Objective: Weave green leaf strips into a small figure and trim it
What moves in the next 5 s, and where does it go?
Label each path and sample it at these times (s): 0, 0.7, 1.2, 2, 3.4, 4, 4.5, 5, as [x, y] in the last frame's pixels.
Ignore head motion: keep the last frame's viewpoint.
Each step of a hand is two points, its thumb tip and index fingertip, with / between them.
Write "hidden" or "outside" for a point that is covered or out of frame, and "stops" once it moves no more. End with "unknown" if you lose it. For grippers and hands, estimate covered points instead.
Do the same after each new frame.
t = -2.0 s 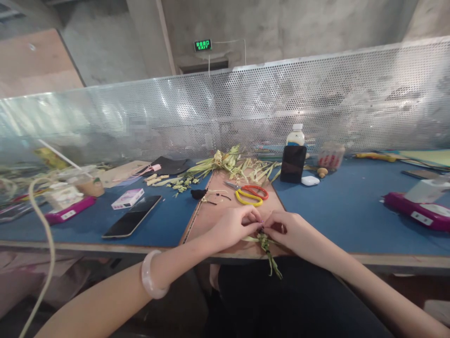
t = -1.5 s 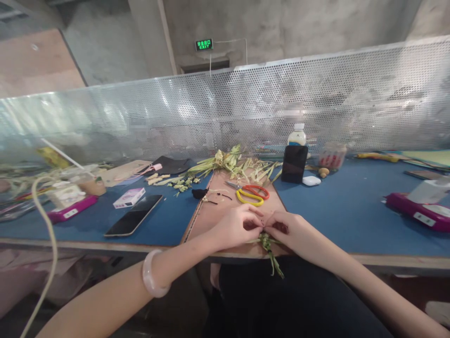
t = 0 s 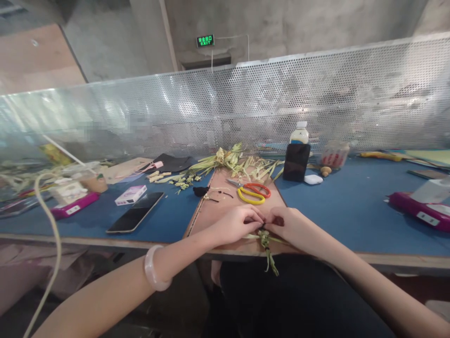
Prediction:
left hand: [265, 226]/[266, 228] [264, 226]/[264, 225] [265, 228]/[264, 224] [254, 228]/[256, 230] [250, 225]/[257, 219] [261, 227]/[258, 231] [259, 226]/[258, 229] [245, 228]/[253, 232]
right hand: [269, 225]/[270, 230] [265, 222]/[269, 229] [264, 220]/[268, 228] [269, 226]/[269, 232] [276, 231]/[270, 228] [269, 219]/[267, 223] [279, 222]/[276, 228] [271, 229]/[274, 231]

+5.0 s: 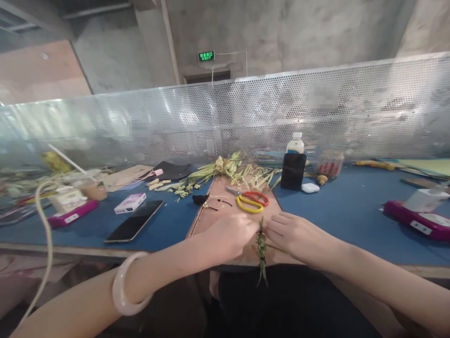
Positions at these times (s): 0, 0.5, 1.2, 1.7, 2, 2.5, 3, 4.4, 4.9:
woven green leaf figure: [262, 248] [259, 247] [260, 243] [258, 240] [258, 241] [260, 242] [259, 237] [262, 236] [258, 233]
left hand: [244, 237]/[251, 241] [246, 236]/[250, 240] [253, 231]/[259, 222] [254, 220]/[255, 220] [254, 223]/[255, 222] [253, 210]/[253, 222] [260, 213]/[258, 216] [256, 209]/[254, 211] [252, 210]/[253, 209]
right hand: [269, 238]/[272, 240] [270, 238]/[270, 241] [272, 230]/[260, 226] [266, 223]/[257, 223] [260, 224]/[252, 224] [264, 222]/[256, 225] [261, 217]/[256, 221] [253, 218]/[256, 223] [258, 216]/[255, 221]

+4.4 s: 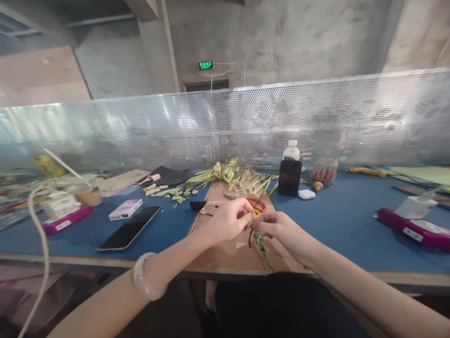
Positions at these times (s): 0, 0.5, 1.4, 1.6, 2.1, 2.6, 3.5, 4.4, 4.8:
woven green leaf figure: [260, 243] [256, 240] [257, 247] [251, 242] [254, 246] [251, 247] [252, 251] stops
left hand: [254, 216]/[253, 218] [251, 216]/[251, 216] [243, 233]/[256, 236] [247, 227]/[256, 228] [252, 226]/[252, 226] [251, 226]/[250, 226] [251, 232]/[254, 232] stops

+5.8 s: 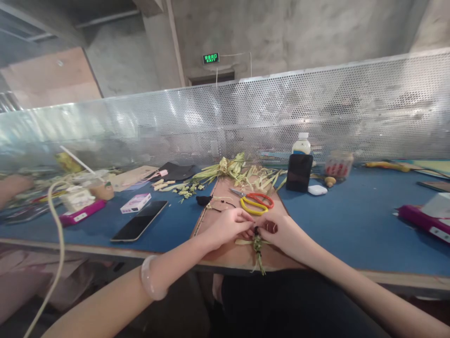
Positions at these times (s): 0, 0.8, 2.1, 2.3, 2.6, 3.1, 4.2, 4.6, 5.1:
woven green leaf figure: [257, 245] [258, 246] [261, 248] [261, 249] [262, 250] [263, 251] [268, 246] stops
left hand: [255, 225]/[255, 223] [257, 233]/[259, 231] [249, 237]/[249, 238] [246, 239]/[247, 241] [245, 243]/[246, 247] [239, 245]/[240, 247] [261, 232]/[259, 241] [260, 229]/[257, 237] [253, 236]/[262, 239]
right hand: [260, 231]/[258, 232] [260, 229]/[259, 230] [266, 235]/[264, 240] [268, 235]/[264, 240] [269, 237]/[268, 243] [277, 235]/[269, 238] [276, 231]/[269, 230] [269, 232]/[269, 234] [275, 239]/[273, 248]

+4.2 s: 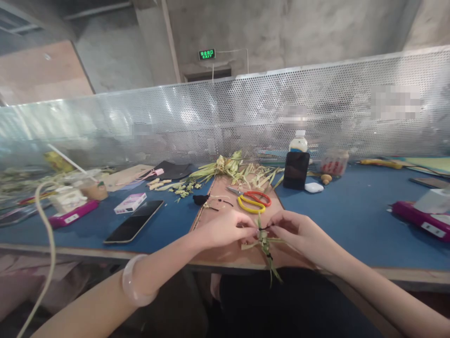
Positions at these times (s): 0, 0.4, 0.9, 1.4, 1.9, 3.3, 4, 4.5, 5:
woven green leaf figure: [265, 245] [265, 246] [265, 249] [261, 204] [257, 233] stops
left hand: [259, 231]/[256, 240] [257, 228]/[255, 236] [250, 235]/[259, 238] [251, 206]/[266, 198] [252, 241]/[257, 244] [258, 236]/[256, 219] [262, 236]/[249, 215] [259, 231]/[251, 215] [262, 231]/[254, 215]
right hand: [273, 230]/[267, 229] [267, 231]/[267, 233] [273, 238]/[271, 247] [272, 207]/[267, 212] [268, 237]/[260, 243] [271, 238]/[266, 239] [267, 237]/[264, 240] [267, 233]/[263, 237] [267, 228]/[262, 235]

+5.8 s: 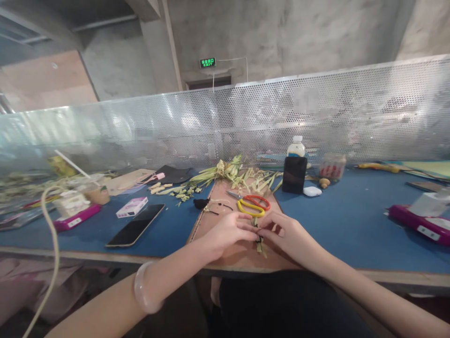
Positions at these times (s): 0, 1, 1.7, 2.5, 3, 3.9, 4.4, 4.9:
left hand: [260, 239]/[257, 220] [260, 234]/[255, 217] [259, 236]/[255, 219] [259, 239]/[260, 236] [258, 239]/[258, 236] [259, 239]/[259, 237] [257, 237]/[258, 235] [255, 232]/[257, 231]
right hand: [260, 230]/[261, 231] [266, 234]/[262, 239] [266, 234]/[265, 238] [269, 229]/[267, 235] [262, 235]/[263, 242] [267, 240]/[264, 241] [265, 240]/[263, 242] [266, 235]/[265, 240]

